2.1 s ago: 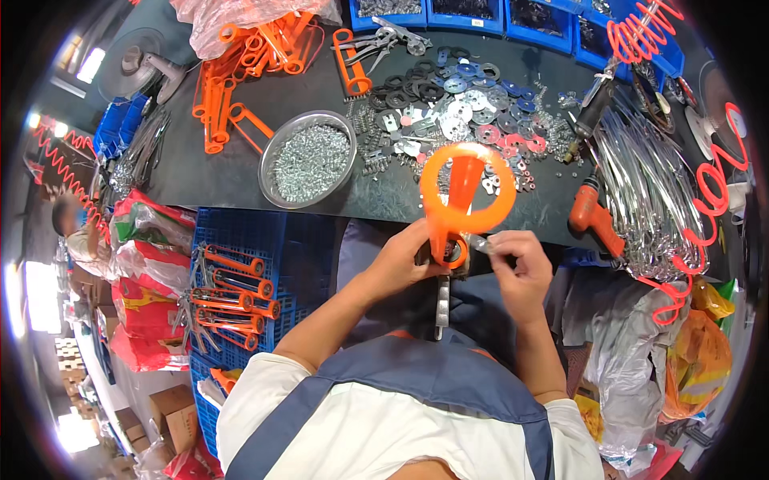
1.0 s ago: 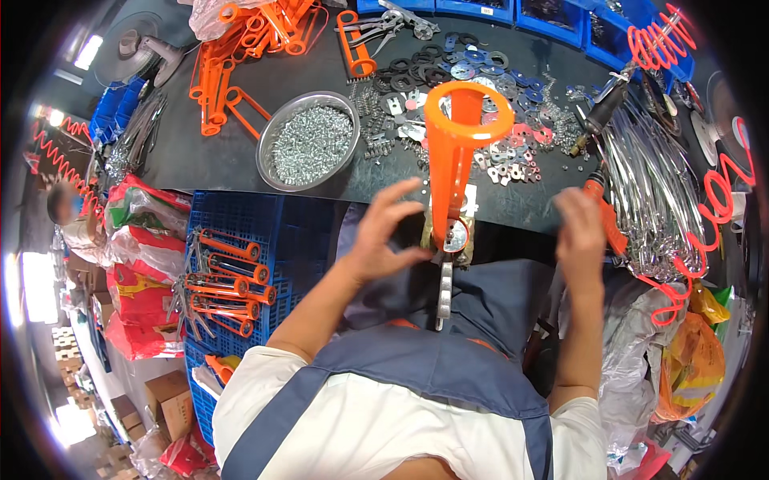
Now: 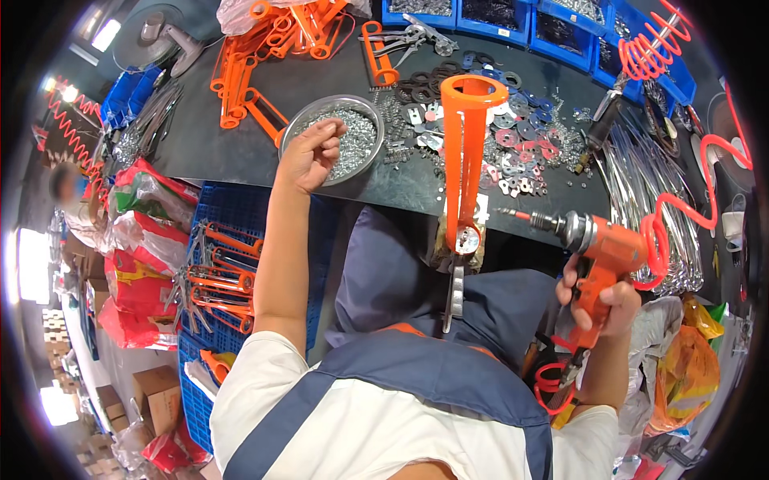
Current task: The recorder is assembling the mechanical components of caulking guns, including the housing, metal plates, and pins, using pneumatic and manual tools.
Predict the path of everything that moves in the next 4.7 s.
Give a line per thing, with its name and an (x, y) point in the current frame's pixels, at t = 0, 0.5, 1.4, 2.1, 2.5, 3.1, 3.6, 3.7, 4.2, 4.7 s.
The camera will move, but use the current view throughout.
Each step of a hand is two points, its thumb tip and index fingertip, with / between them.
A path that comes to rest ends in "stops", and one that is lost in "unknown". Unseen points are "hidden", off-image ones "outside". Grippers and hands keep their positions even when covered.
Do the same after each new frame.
orange caulking gun: (465, 186) (465, 186) (465, 186) (476, 215) (480, 209) (473, 206) stops
orange pneumatic screwdriver: (603, 252) (574, 261) (560, 306) (547, 256) (498, 225) (574, 261) (544, 295) (545, 294) (536, 292) (531, 308)
left hand: (330, 123)/(339, 118) (359, 168)/(366, 162) (441, 252)/(447, 252) (458, 263)/(468, 255) (460, 267)/(467, 257) (410, 252)/(414, 245) (420, 251)/(437, 267) (427, 255)/(443, 266) (420, 254)/(431, 264) (425, 252)/(428, 270)
right hand: (612, 289)/(578, 239) (566, 300)/(543, 251) (529, 330)/(525, 298) (534, 292)/(524, 259) (521, 247)/(504, 241) (563, 300)/(556, 257) (524, 331)/(516, 291) (524, 332)/(515, 290) (515, 330)/(508, 290) (504, 335)/(500, 309)

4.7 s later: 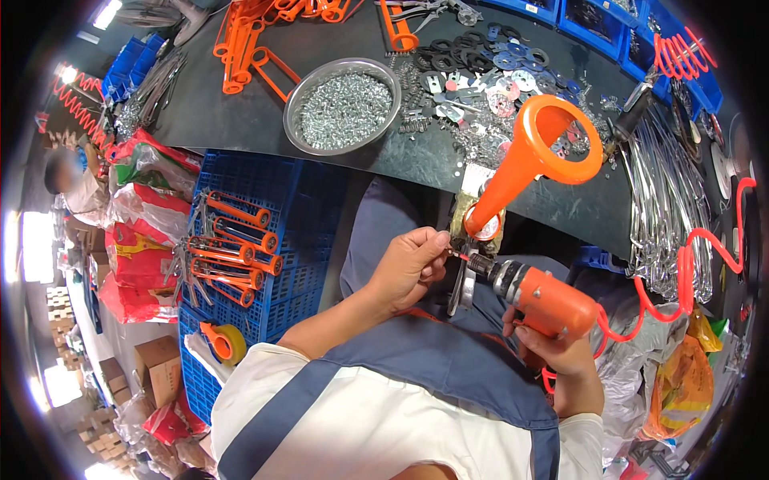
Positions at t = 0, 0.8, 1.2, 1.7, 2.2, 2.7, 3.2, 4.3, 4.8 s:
orange caulking gun: (502, 192) (506, 197) (504, 199) (493, 193) (507, 196) (481, 183) (216, 260) (183, 337) (507, 208)
orange pneumatic screwdriver: (550, 306) (567, 272) (533, 226) (596, 244) (619, 213) stops
left hand: (441, 232)/(442, 251) (482, 250)/(471, 205) (487, 246)/(479, 204) (467, 235)/(445, 180) (480, 254)/(502, 146) (496, 224)/(502, 193) (148, 261)/(209, 176) (197, 374)/(176, 233) (499, 248)/(502, 212)
right hand: (518, 329)/(516, 301) (547, 302)/(549, 258) (551, 261)/(543, 246) (587, 290)/(580, 268) (561, 234)/(581, 208) (458, 249)/(446, 247) (462, 312)/(466, 297) (465, 288)/(469, 280) (525, 178)/(529, 161)

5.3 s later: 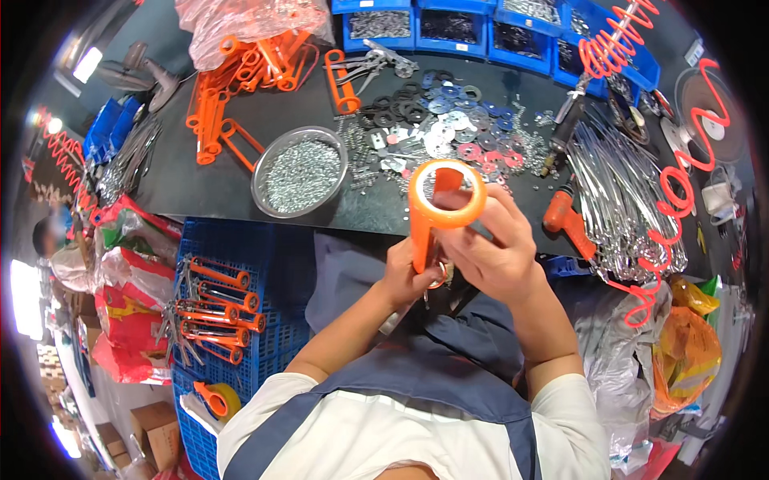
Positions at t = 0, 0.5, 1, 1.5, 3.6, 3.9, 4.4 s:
orange caulking gun: (430, 230) (419, 230) (422, 239) (428, 214) (267, 217) (269, 232) (211, 278)
black pneumatic nut driver: (566, 126) (565, 127) (629, 159) (590, 142) (581, 184) (558, 110) (558, 110)
left hand: (442, 271)/(443, 248) (435, 261)/(433, 225) (439, 263)/(436, 229) (439, 234)/(438, 215) (219, 230)/(287, 187) (223, 259)/(279, 207) (217, 289)/(200, 270)
right hand: (450, 244)/(447, 221) (555, 134)/(552, 135) (610, 148)/(636, 144) (563, 143)/(570, 136) (536, 172)/(556, 160) (408, 223)/(387, 217) (410, 175)/(404, 161)

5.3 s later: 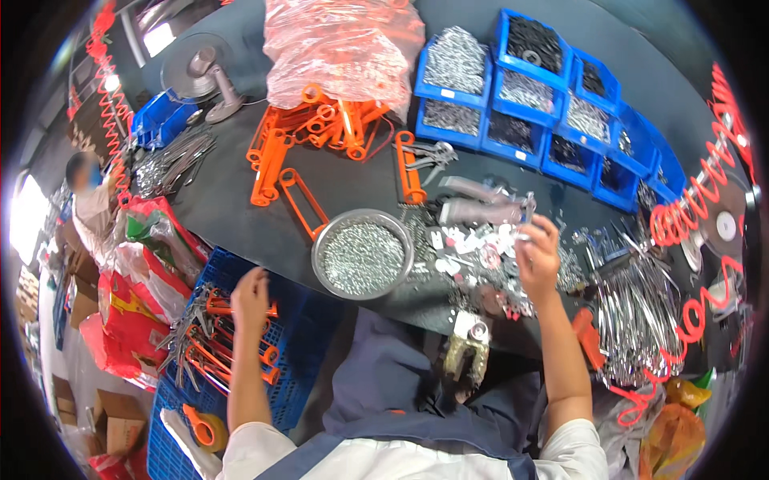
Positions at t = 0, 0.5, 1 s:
silver trigger handle assembly: (483, 206) (415, 367) (399, 359)
left hand: (267, 286)/(263, 272) (439, 360)/(441, 323) (433, 348)/(425, 305)
right hand: (516, 243)/(518, 244) (542, 333)/(543, 327) (554, 282)/(555, 275)

